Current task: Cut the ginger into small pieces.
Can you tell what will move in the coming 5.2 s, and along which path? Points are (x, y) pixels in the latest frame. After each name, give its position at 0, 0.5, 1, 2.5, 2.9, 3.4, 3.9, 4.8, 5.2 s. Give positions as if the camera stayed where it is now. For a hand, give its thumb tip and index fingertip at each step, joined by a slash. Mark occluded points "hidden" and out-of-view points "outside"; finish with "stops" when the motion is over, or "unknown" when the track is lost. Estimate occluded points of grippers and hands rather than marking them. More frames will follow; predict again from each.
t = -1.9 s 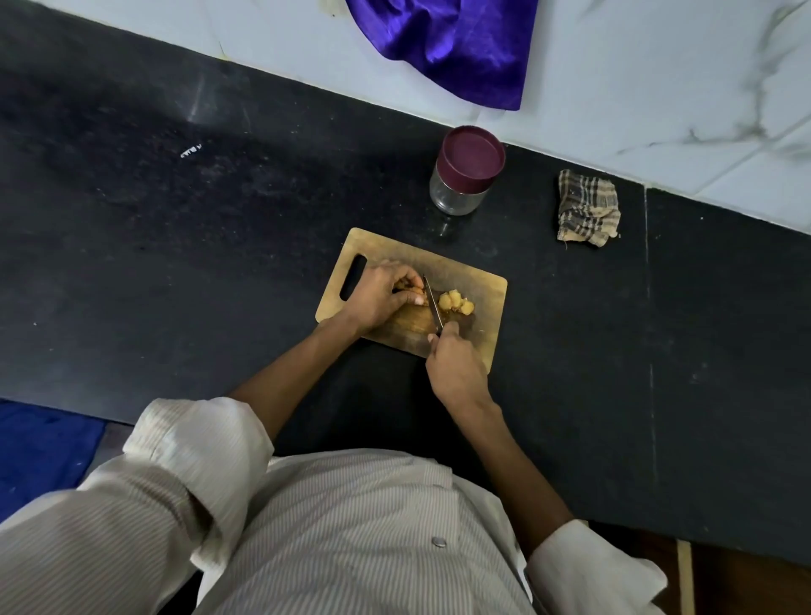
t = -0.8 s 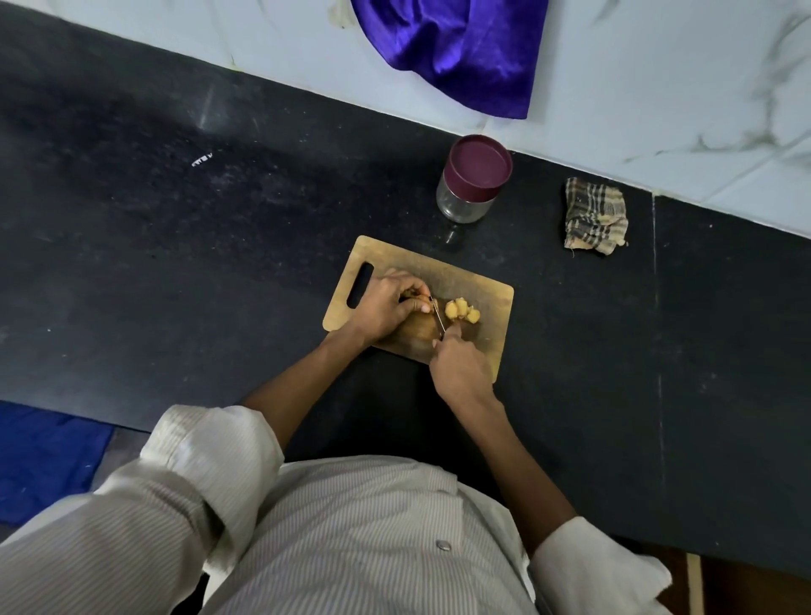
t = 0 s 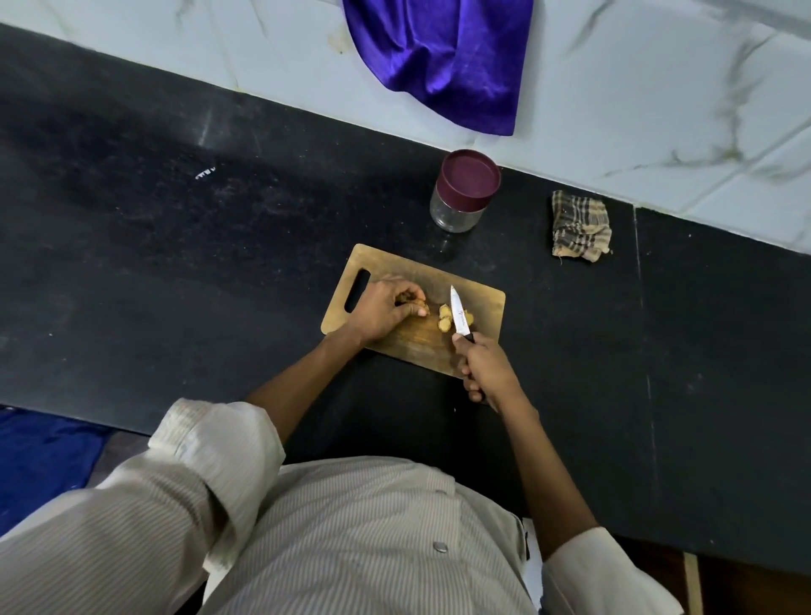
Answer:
small kitchen knife: (461, 322) (438, 322) (437, 323) (437, 319) (434, 323) (433, 321) (440, 341) (439, 330) (437, 326)
right hand: (456, 335)/(449, 342) (431, 339)/(435, 348) (431, 339)/(437, 347) (432, 337)/(437, 342) (433, 340)/(440, 345) (431, 338)/(438, 342) (437, 357)/(439, 366) (435, 343)/(439, 351) (437, 346)/(442, 349)

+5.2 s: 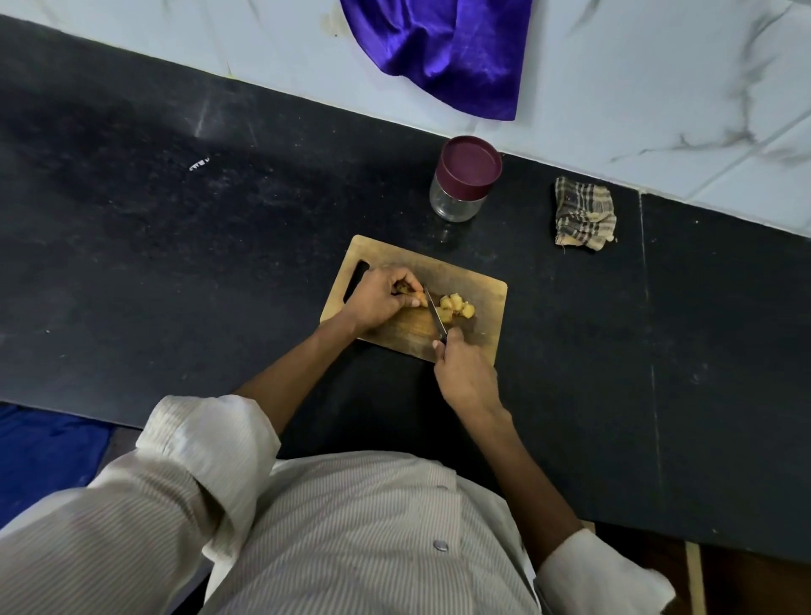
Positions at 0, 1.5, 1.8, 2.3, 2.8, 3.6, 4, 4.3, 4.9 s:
small kitchen knife: (437, 318) (430, 297) (431, 307) (436, 321) (437, 316) (445, 328) (439, 318) (436, 319) (433, 314)
right hand: (438, 338)/(443, 341) (427, 319)/(435, 318) (432, 330)/(441, 326) (434, 338)/(441, 341) (436, 334)/(439, 341) (442, 343)/(444, 359) (432, 334)/(436, 342) (432, 337)/(437, 344) (433, 332)/(439, 333)

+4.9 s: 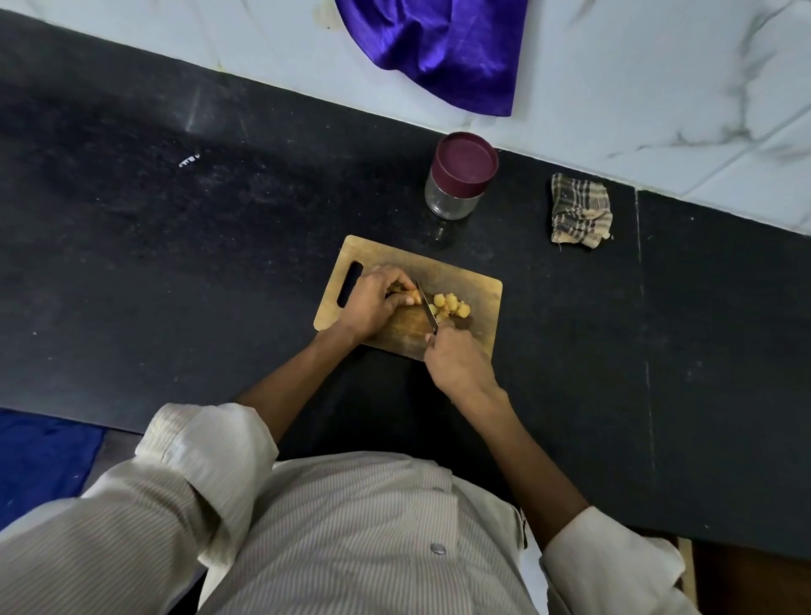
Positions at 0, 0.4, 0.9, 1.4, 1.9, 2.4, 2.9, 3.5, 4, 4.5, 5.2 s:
small kitchen knife: (428, 313) (423, 304) (422, 298) (431, 306) (437, 315) (428, 317) (427, 314) (417, 295) (426, 313) (438, 325) (436, 331)
right hand: (429, 332)/(434, 332) (426, 328)/(431, 327) (424, 319)/(432, 319) (428, 325)/(433, 332) (430, 329)/(433, 338) (423, 335)/(430, 341) (428, 332)/(435, 330) (425, 324)/(430, 316) (426, 334)/(435, 332) (437, 341)/(441, 350) (434, 346)/(440, 361)

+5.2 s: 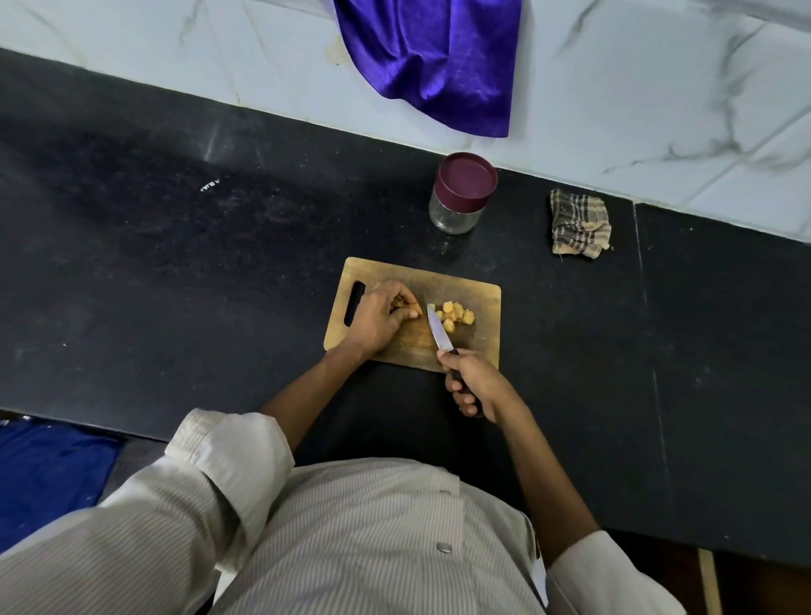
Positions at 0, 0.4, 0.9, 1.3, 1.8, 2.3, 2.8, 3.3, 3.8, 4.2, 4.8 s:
small kitchen knife: (442, 339) (440, 339) (449, 335) (454, 325) (452, 322) (442, 327) (434, 323) (432, 322) (429, 320) (431, 328) (428, 320)
right hand: (440, 353)/(446, 367) (440, 354)/(444, 369) (446, 347)/(455, 365) (452, 340)/(452, 355) (443, 343)/(455, 345) (442, 343)/(442, 349) (434, 340)/(436, 347) (433, 338)/(435, 345) (432, 340)/(438, 344) (434, 347)/(438, 353) (430, 338)/(432, 348)

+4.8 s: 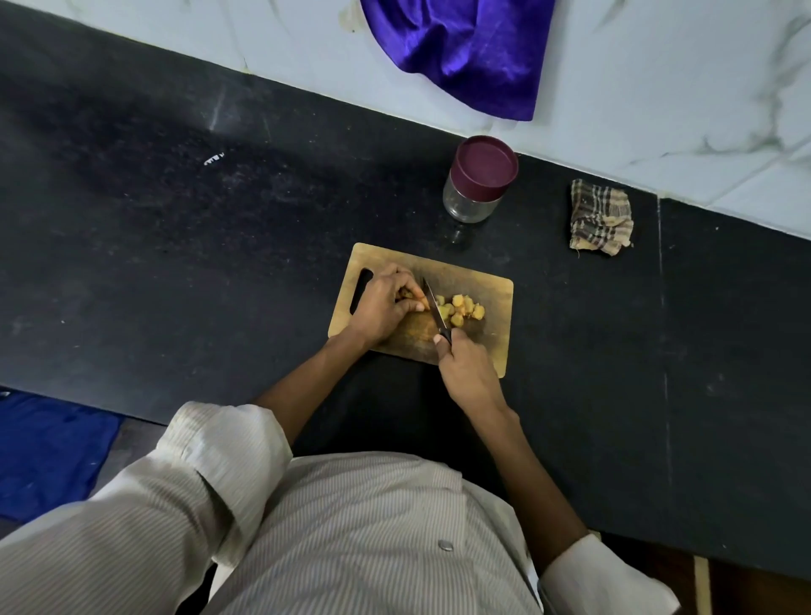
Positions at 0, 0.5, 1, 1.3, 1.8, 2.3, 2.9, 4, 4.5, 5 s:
small kitchen knife: (437, 313) (436, 312) (432, 308) (428, 300) (441, 334) (455, 326) (438, 320) (433, 303) (440, 313) (434, 312)
right hand: (438, 332)/(439, 343) (435, 331)/(439, 340) (434, 332)/(441, 334) (429, 325)/(436, 323) (444, 356)/(449, 362) (456, 344)/(447, 359) (437, 336)/(439, 345) (435, 322)/(444, 324) (438, 333)/(442, 339) (433, 332)/(437, 341)

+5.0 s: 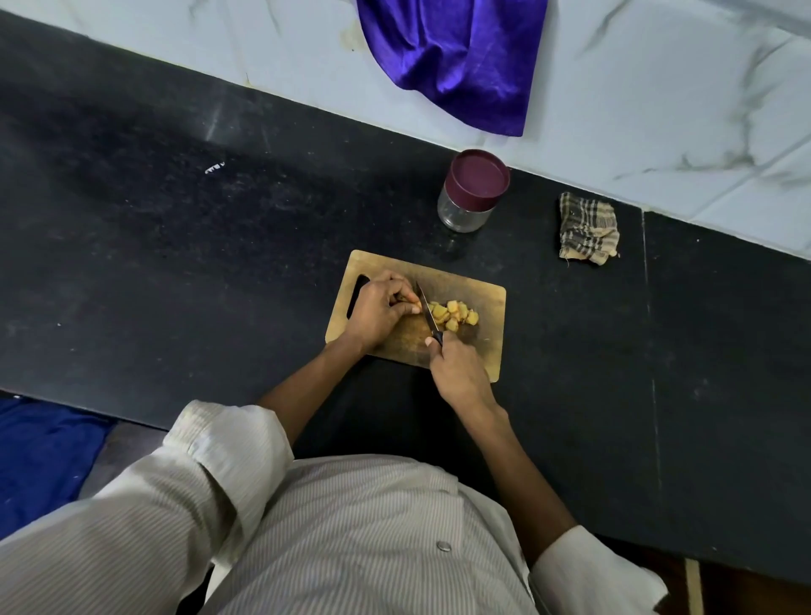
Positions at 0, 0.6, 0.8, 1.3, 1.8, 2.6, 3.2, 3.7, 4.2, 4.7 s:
small kitchen knife: (430, 317) (428, 315) (427, 313) (425, 311) (420, 302) (448, 318) (434, 320) (431, 318) (430, 314) (424, 307)
right hand: (428, 336)/(432, 345) (427, 335)/(434, 342) (427, 334)/(435, 338) (426, 335)/(432, 338) (422, 323)/(429, 326) (447, 332)/(441, 341) (431, 334)/(433, 345) (429, 336)/(435, 343) (434, 334)/(441, 334) (427, 327)/(434, 331)

